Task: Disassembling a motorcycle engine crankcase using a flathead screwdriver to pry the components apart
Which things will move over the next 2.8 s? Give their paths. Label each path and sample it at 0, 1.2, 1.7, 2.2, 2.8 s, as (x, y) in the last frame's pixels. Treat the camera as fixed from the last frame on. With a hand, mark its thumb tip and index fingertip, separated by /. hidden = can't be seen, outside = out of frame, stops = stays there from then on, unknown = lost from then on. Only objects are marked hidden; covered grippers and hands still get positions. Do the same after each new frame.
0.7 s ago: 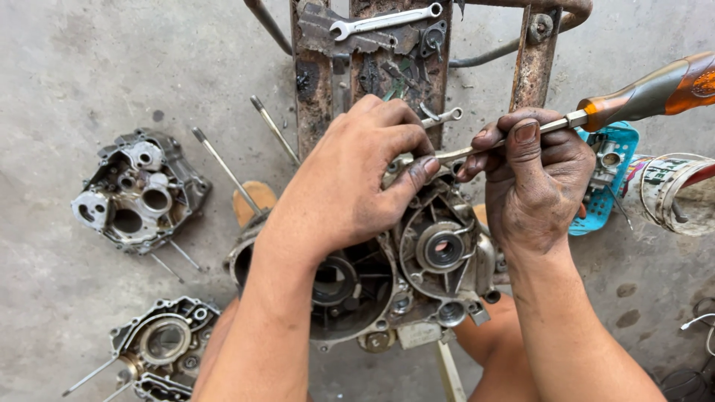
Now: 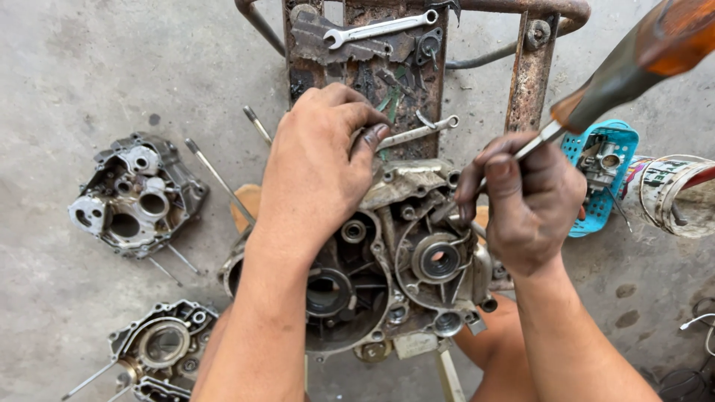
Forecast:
flathead screwdriver with orange and grey handle: (564, 119) (519, 132) (576, 113) (617, 137) (520, 223)
left hand: (377, 136)/(379, 128) (387, 136)/(369, 124) (458, 191)/(451, 161) (376, 125)/(380, 98) (406, 151)/(399, 116)
right hand: (494, 160)/(486, 161) (459, 180)/(447, 192) (519, 154)/(494, 155) (541, 138)/(526, 132) (438, 215)/(433, 219)

